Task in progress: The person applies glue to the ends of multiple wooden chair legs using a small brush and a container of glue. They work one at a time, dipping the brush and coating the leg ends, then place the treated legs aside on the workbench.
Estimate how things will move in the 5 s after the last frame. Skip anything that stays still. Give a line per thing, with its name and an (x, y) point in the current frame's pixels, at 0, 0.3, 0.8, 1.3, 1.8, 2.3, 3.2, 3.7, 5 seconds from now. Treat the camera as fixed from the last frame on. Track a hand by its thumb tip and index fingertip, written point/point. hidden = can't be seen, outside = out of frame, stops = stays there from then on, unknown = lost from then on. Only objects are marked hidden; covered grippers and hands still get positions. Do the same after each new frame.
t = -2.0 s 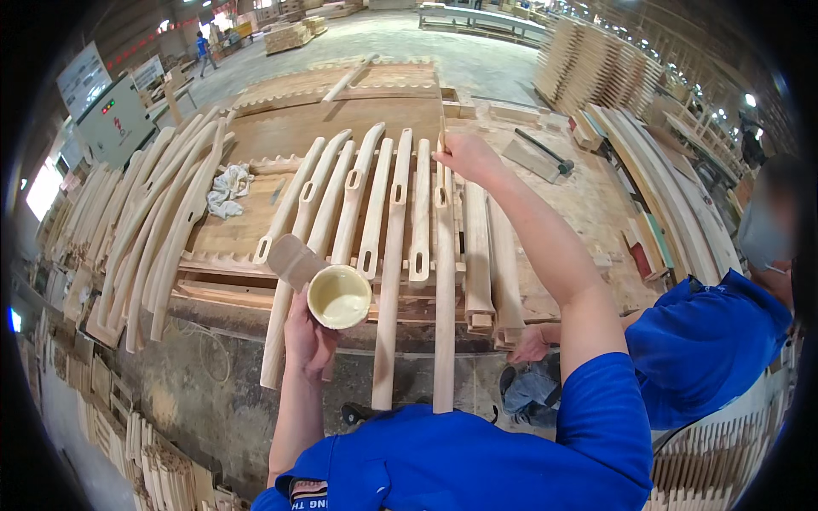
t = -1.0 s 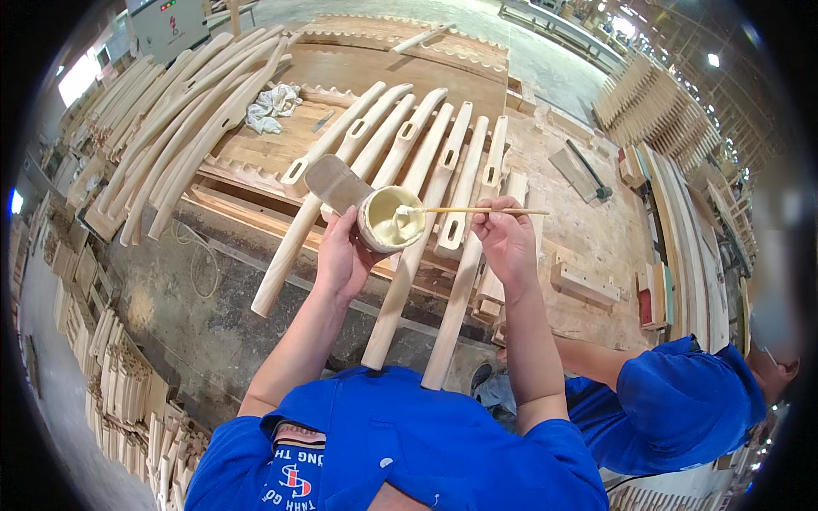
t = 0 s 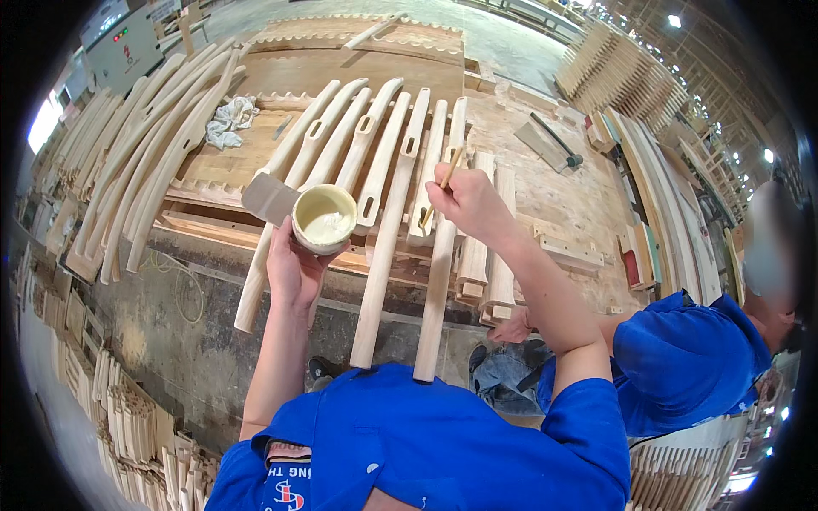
glue cup with brown flap: (323, 218) (317, 221) (327, 220) (349, 211) (349, 192) (358, 182) (395, 274) (390, 276) (330, 213)
thin wooden glue brush: (444, 185) (437, 179) (441, 176) (441, 157) (429, 170) (450, 140) (425, 103) (420, 109) (404, 190)
left hand: (289, 219)/(304, 204) (283, 221)/(302, 207) (292, 220)/(308, 206) (308, 205)/(318, 196) (309, 190)/(327, 178) (318, 180)/(340, 173) (351, 250)/(367, 242) (349, 254)/(362, 244) (288, 221)/(298, 207)
right hand: (432, 184)/(449, 190) (425, 177)/(445, 188) (435, 172)/(455, 177) (428, 152)/(436, 161) (453, 162)/(451, 157) (475, 126)/(471, 139) (415, 99)/(426, 104) (407, 108)/(418, 117) (428, 172)/(426, 179)

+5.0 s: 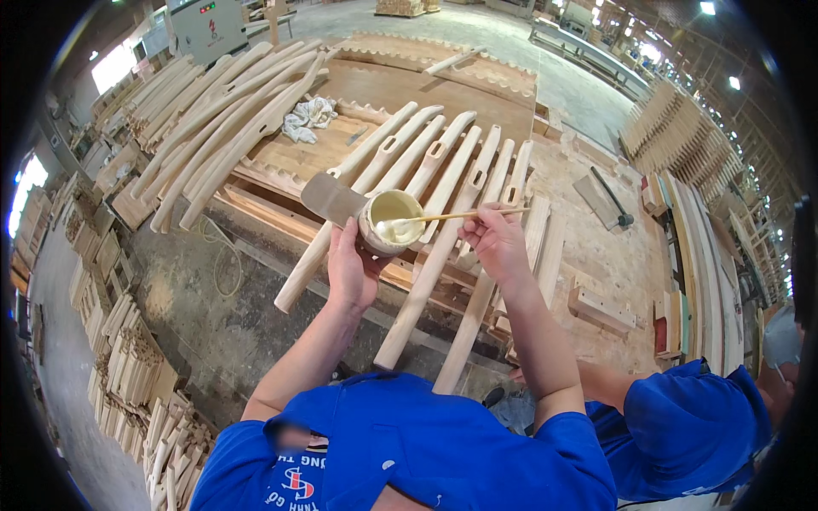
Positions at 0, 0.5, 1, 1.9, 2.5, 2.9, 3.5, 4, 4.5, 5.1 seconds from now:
glue cup with brown flap: (391, 222) (394, 233) (358, 242) (392, 228) (328, 204) (321, 184) (357, 174) (378, 151) (367, 185) (337, 184)
thin wooden glue brush: (463, 216) (467, 220) (481, 195) (461, 192) (385, 177) (436, 128) (414, 182) (442, 170) (486, 123) (468, 118)
left hand: (351, 220)/(362, 211) (355, 228)/(371, 221) (322, 241)/(351, 228) (369, 217)/(401, 212) (303, 194)/(332, 187) (296, 170)/(321, 167) (328, 155)/(350, 156) (351, 138)/(365, 135) (343, 170)/(365, 172) (313, 169)/(337, 170)
right hand: (487, 204)/(484, 210) (487, 204)/(484, 216) (479, 180)/(485, 198) (444, 188)/(462, 202) (413, 194)/(407, 195) (433, 131)/(436, 137) (435, 172)/(429, 178) (457, 162)/(449, 175) (486, 112)/(487, 123) (456, 117)/(465, 124)

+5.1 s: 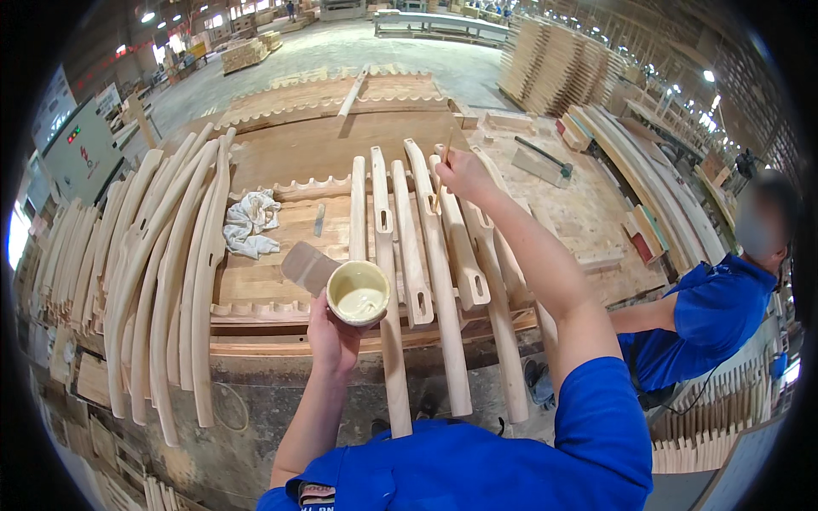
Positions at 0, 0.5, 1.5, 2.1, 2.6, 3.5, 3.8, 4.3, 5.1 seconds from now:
glue cup with brown flap: (358, 294) (352, 296) (352, 289) (374, 285) (344, 315) (350, 350) (349, 346) (391, 365) (255, 303)
thin wooden glue brush: (445, 160) (437, 165) (417, 243) (441, 270) (488, 262) (440, 272) (435, 272) (441, 277) (512, 288)
left hand: (323, 291)/(346, 278) (317, 295)/(340, 280) (312, 292)/(315, 277) (332, 289)/(341, 273) (312, 316)/(340, 298) (314, 342)/(341, 322) (311, 342)/(337, 322) (355, 336)/(377, 312) (234, 298)/(246, 285)
right hand: (435, 163)/(441, 166) (428, 156)/(435, 160) (417, 228)/(423, 240) (465, 254)/(463, 268) (496, 243)/(500, 251) (426, 269)/(446, 272) (420, 277)/(442, 276) (431, 282)/(448, 276) (531, 277)/(527, 285)

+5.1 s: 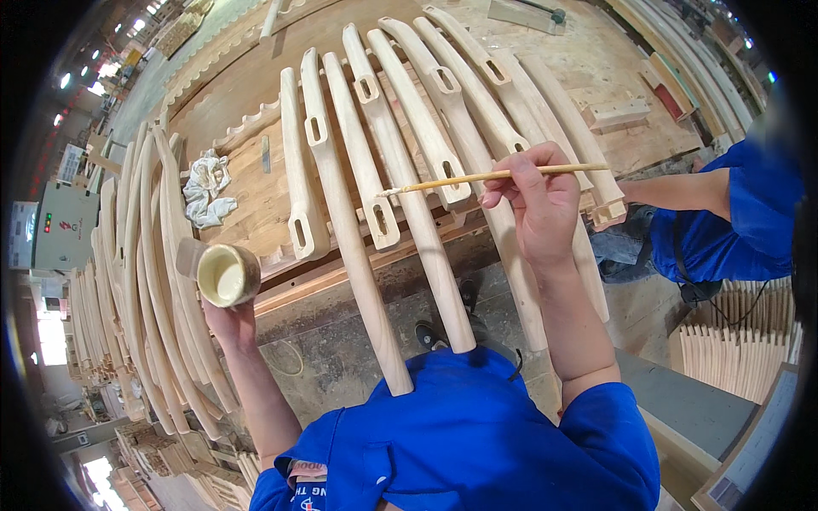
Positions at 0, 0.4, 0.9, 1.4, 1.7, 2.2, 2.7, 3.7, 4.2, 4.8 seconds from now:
glue cup with brown flap: (227, 275) (269, 265) (312, 256) (334, 232) (294, 247) (288, 263) (293, 264) (280, 204) (279, 201) (294, 273)
thin wooden glue brush: (492, 176) (482, 187) (378, 199) (420, 193) (462, 152) (399, 170) (453, 156) (348, 144) (342, 84) (312, 93)
short slotted wooden chair leg: (358, 149) (358, 149) (358, 149) (358, 149) (340, 155) (339, 158) (355, 153) (344, 151) stops
left hand: (204, 282)/(213, 261) (233, 261)/(239, 237) (259, 257)/(263, 233) (282, 243)/(285, 216) (256, 268)/(256, 243) (253, 282)/(251, 258) (255, 283)/(254, 257) (239, 227)/(242, 203) (238, 222)/(242, 201) (259, 287)/(255, 263)
right hand: (518, 155)/(515, 167) (491, 167)/(489, 173) (395, 161)/(401, 173) (452, 157)/(452, 176) (462, 125)/(475, 132) (379, 170)/(404, 166) (441, 143)/(457, 152) (370, 121)/(367, 120) (364, 45)/(373, 63) (296, 86)/(318, 87)

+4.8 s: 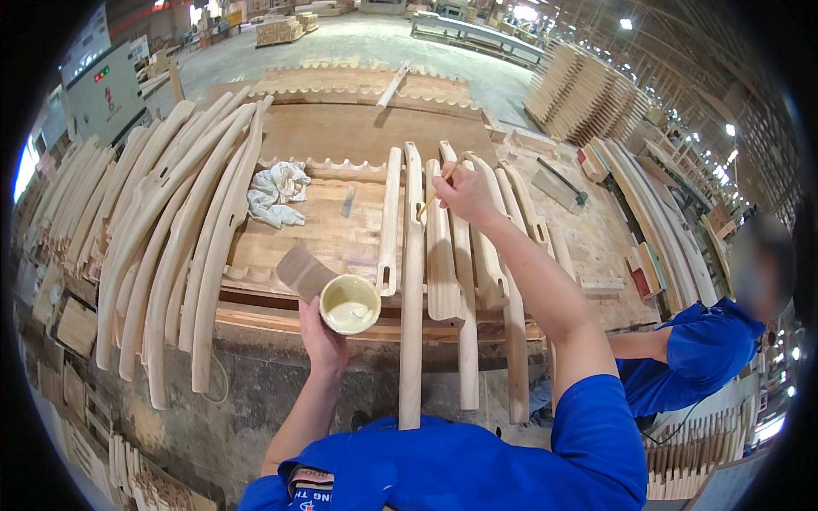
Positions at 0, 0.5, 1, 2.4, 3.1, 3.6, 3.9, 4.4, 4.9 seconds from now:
glue cup with brown flap: (349, 304) (340, 303) (351, 301) (365, 270) (352, 318) (384, 322) (381, 321) (351, 325) (306, 344)
thin wooden glue brush: (440, 187) (444, 167) (436, 174) (439, 250) (403, 246) (407, 232) (410, 237) (460, 253) (522, 295)
left hand: (314, 298)/(315, 277) (307, 299)/(307, 279) (316, 296)/(319, 278) (324, 269)/(324, 254) (320, 306)/(332, 287) (349, 299)/(372, 281) (343, 299)/(370, 281) (317, 316)/(337, 300) (274, 334)/(288, 320)
right hand: (435, 175)/(444, 185) (434, 165)/(442, 173) (428, 172)/(447, 171) (462, 234)/(461, 251) (394, 245)/(413, 245) (397, 233)/(417, 234) (398, 239)/(416, 238) (453, 253)/(462, 253) (534, 284)/(534, 295)

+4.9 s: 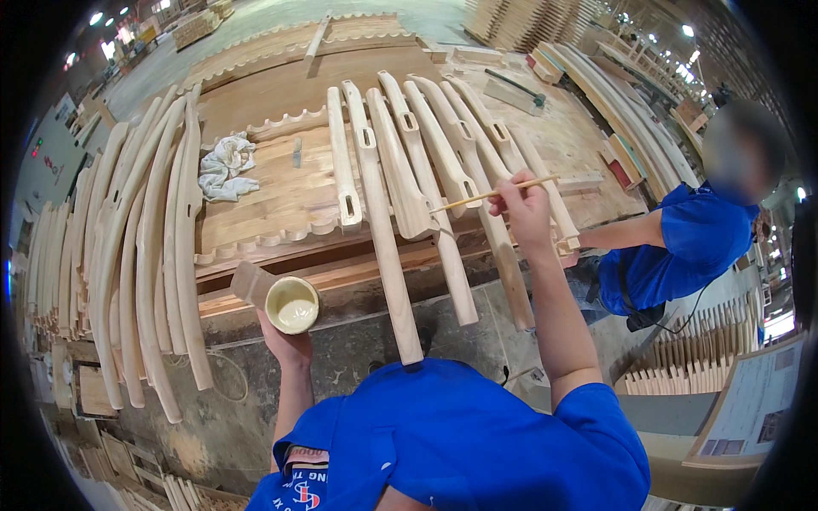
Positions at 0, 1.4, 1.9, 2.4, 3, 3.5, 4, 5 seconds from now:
glue cup with brown flap: (293, 305) (363, 196) (433, 182) (469, 166) (438, 192) (358, 303) (354, 315) (367, 306)
thin wooden glue brush: (493, 193) (501, 163) (493, 163) (522, 153) (522, 133) (508, 122) (504, 126) (512, 119)
short slotted wooden chair leg: (396, 162) (536, 121) stops
left hand: (259, 306)/(269, 288) (317, 171)/(325, 149) (399, 156)/(404, 145) (440, 152)/(439, 141) (413, 184)/(418, 169) (334, 313)/(341, 286) (332, 327)/(338, 301) (340, 319)/(347, 293)
right hand: (502, 179)/(505, 190) (505, 172)/(474, 190) (520, 146)/(514, 145) (547, 159)/(541, 163) (539, 135)/(535, 137) (524, 122)/(522, 121) (519, 121)/(518, 121) (524, 117)/(527, 117)

